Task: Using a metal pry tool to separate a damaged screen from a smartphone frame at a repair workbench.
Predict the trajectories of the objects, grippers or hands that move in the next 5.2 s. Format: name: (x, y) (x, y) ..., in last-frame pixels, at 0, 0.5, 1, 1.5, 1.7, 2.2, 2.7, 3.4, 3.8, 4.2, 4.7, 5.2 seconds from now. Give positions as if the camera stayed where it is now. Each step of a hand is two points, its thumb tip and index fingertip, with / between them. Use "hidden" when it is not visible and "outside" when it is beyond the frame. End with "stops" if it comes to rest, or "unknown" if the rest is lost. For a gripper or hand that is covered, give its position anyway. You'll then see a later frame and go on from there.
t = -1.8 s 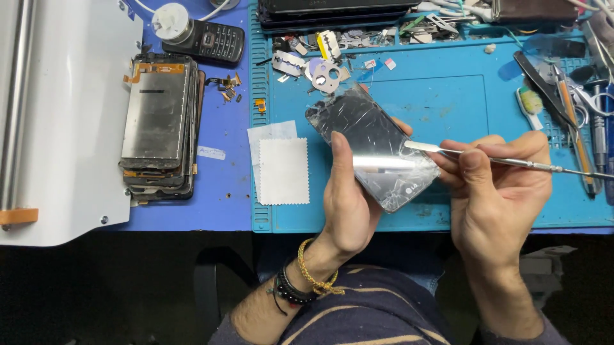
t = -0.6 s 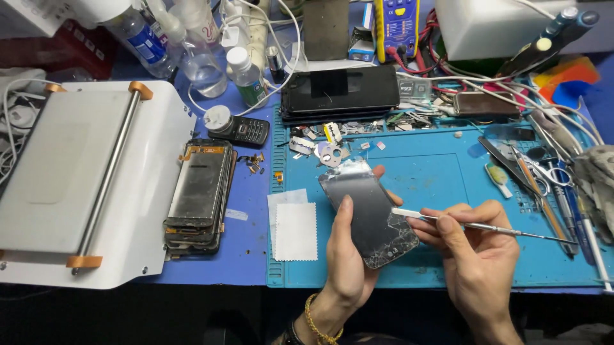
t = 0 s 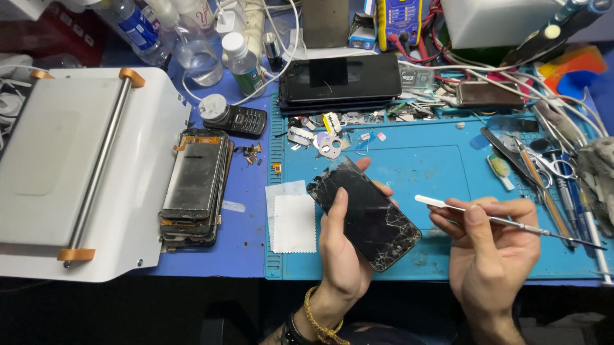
smartphone with cracked screen: (365, 215) (349, 211) (352, 211) (349, 212) (354, 213) (359, 218) (362, 223) (359, 219) (360, 217) (355, 214) (349, 211) (347, 216)
metal pry tool with flat tip: (510, 223) (479, 207) (472, 210) (465, 209) (458, 209) (456, 209) (452, 215) (456, 220) (451, 223) (448, 218) (456, 221) (454, 228)
left hand: (338, 189)/(364, 160) (292, 193)/(356, 157) (296, 188)/(361, 158) (295, 190)/(359, 163) (300, 189)/(367, 169) (307, 188)/(381, 177) (314, 186)/(388, 182) (314, 186)/(385, 179) (312, 186)/(383, 178) (309, 185)/(379, 175) (297, 191)/(359, 169) (295, 200)/(358, 176)
right hand: (474, 208)/(483, 213) (460, 202)/(478, 197) (446, 205)/(466, 204) (441, 207)/(460, 204) (431, 211)/(447, 206) (430, 213)/(444, 218) (431, 222)/(442, 224) (434, 222)/(444, 220) (426, 226)/(438, 226) (422, 220)/(435, 221) (424, 217)/(439, 216) (421, 224)/(437, 223)

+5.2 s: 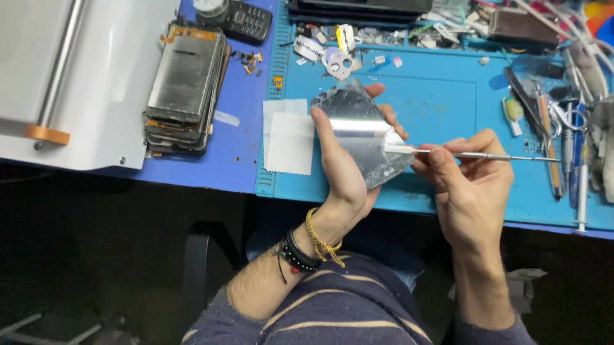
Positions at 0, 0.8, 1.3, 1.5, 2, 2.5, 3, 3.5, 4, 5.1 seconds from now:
metal pry tool with flat tip: (473, 155) (464, 156) (472, 154) (469, 152) (463, 156) (459, 151) (463, 150) (468, 148) (464, 153) (454, 155)
left hand: (308, 107)/(380, 90) (324, 90)/(406, 87) (307, 100)/(383, 81) (308, 99)/(386, 87) (305, 100)/(380, 84) (313, 95)/(394, 96) (305, 103)/(379, 90) (304, 102)/(380, 92) (304, 102)/(379, 92) (318, 90)/(398, 79)
right hand: (438, 149)/(455, 150) (439, 158)/(453, 156) (441, 149)/(459, 153) (438, 152)/(456, 157) (453, 148)/(469, 152) (448, 145)/(463, 148) (457, 141)/(471, 143) (465, 139)/(474, 144) (451, 145)/(466, 149) (442, 151)/(457, 160)

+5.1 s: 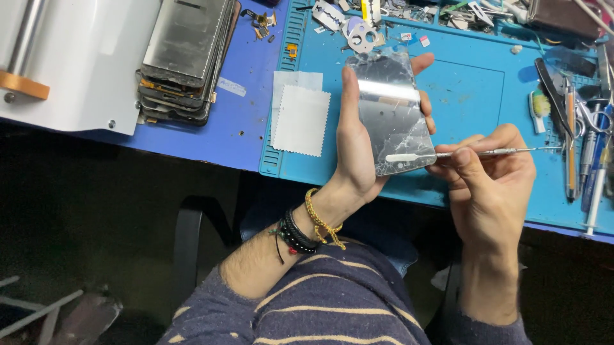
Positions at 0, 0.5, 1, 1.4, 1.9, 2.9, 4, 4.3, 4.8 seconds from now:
smartphone with cracked screen: (391, 111) (378, 109) (372, 111) (379, 111) (391, 115) (377, 111) (375, 113) (379, 113) (382, 110)
metal pry tool with flat tip: (474, 153) (480, 151) (473, 162) (472, 159) (475, 156) (472, 163) (462, 161) (461, 161) (518, 168)
left hand: (342, 67)/(428, 65) (320, 78)/(399, 71) (310, 83)/(391, 66) (325, 70)/(409, 72) (346, 68)/(434, 79) (322, 72)/(407, 69) (316, 77)/(397, 62) (324, 71)/(407, 65) (313, 82)/(407, 51)
right hand: (463, 148)/(476, 158) (470, 142)/(482, 148) (456, 152)/(472, 163) (457, 151)/(471, 161) (461, 150)/(474, 164) (457, 156)/(472, 165) (447, 156)/(458, 160) (447, 155)/(458, 160) (501, 156)/(512, 176)

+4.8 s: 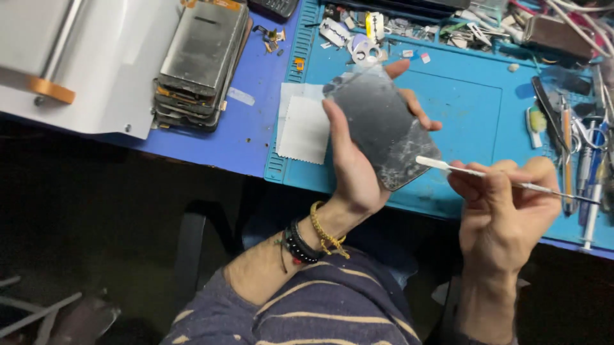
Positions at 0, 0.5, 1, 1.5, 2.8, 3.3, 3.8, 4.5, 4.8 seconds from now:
smartphone with cracked screen: (382, 125) (365, 119) (363, 120) (362, 121) (370, 126) (368, 128) (369, 131) (379, 132) (389, 135)
metal pry tool with flat tip: (508, 182) (508, 186) (501, 188) (500, 187) (469, 196) (468, 196) (460, 193) (460, 189) (472, 191)
left hand: (319, 98)/(405, 73) (305, 100)/(378, 78) (305, 107)/(376, 79) (302, 107)/(373, 80) (314, 91)/(365, 96) (311, 90)/(363, 97) (314, 94)/(366, 94) (317, 94)/(375, 94) (327, 91)/(389, 104)
right hand: (493, 170)/(504, 189) (491, 179)/(505, 189) (482, 176)/(501, 184) (482, 176)/(499, 184) (456, 182)/(470, 192) (450, 183)/(464, 193) (440, 182)/(453, 192) (437, 182)/(454, 190) (448, 180)/(470, 191)

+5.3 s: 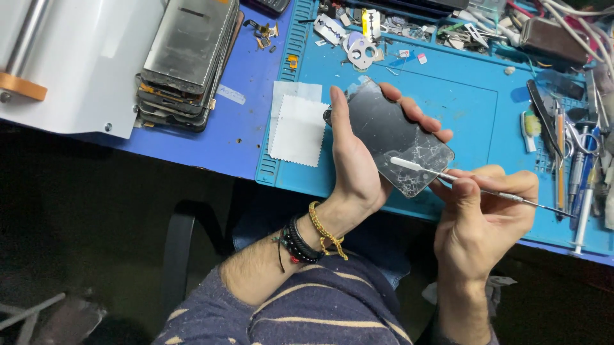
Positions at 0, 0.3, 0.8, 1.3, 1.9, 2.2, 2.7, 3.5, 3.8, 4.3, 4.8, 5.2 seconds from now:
metal pry tool with flat tip: (483, 189) (488, 189) (476, 187) (470, 189) (463, 185) (464, 173) (472, 180) (485, 179) (489, 177) (484, 175) (477, 172) (481, 169)
left hand: (330, 88)/(393, 102) (335, 89)/(397, 101) (344, 89)/(390, 97) (350, 88)/(396, 102) (357, 88)/(401, 102) (350, 87)/(395, 99) (354, 90)/(395, 102) (350, 92)/(390, 100) (358, 90)/(393, 102) (353, 92)/(390, 101) (366, 91)/(398, 103) (371, 90)/(402, 103)
right hand: (466, 179)/(481, 188) (473, 179)/(488, 188) (454, 177)/(471, 184) (445, 179)/(458, 181) (440, 177)/(453, 180) (476, 173)/(484, 169) (475, 180)/(491, 188) (493, 179)/(508, 187) (497, 176)/(511, 185) (490, 174)/(501, 185) (479, 171)/(490, 182) (487, 168)/(501, 179)

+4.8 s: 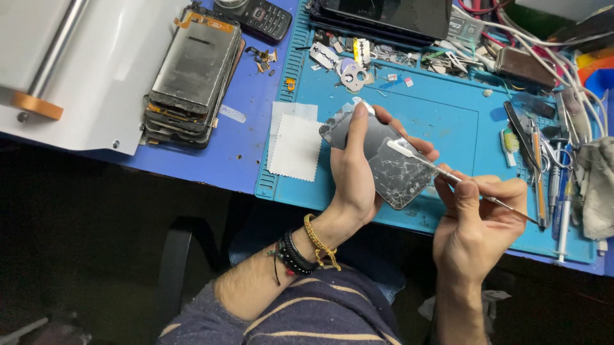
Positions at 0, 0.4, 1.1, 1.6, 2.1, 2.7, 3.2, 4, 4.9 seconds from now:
smartphone with cracked screen: (378, 154) (384, 154) (386, 160) (392, 165) (393, 165) (392, 159) (388, 156) (391, 146) (388, 145)
metal pry tool with flat tip: (463, 182) (467, 179) (476, 184) (486, 183) (485, 178) (476, 195) (472, 190) (464, 195) (446, 199)
left hand: (358, 108)/(387, 119) (363, 107)/(391, 119) (368, 107)/(398, 124) (363, 105)/(410, 134) (360, 105)/(410, 135) (366, 110)/(402, 125) (349, 109)/(393, 121) (350, 104)/(391, 113) (350, 101)/(386, 108)
right hand: (466, 181)/(477, 191) (473, 178)/(486, 188) (482, 186)/(496, 190) (496, 184)/(508, 185) (491, 178)/(498, 188) (475, 190)/(498, 206) (476, 187)/(490, 200) (463, 189)/(489, 200) (444, 200)/(460, 207)

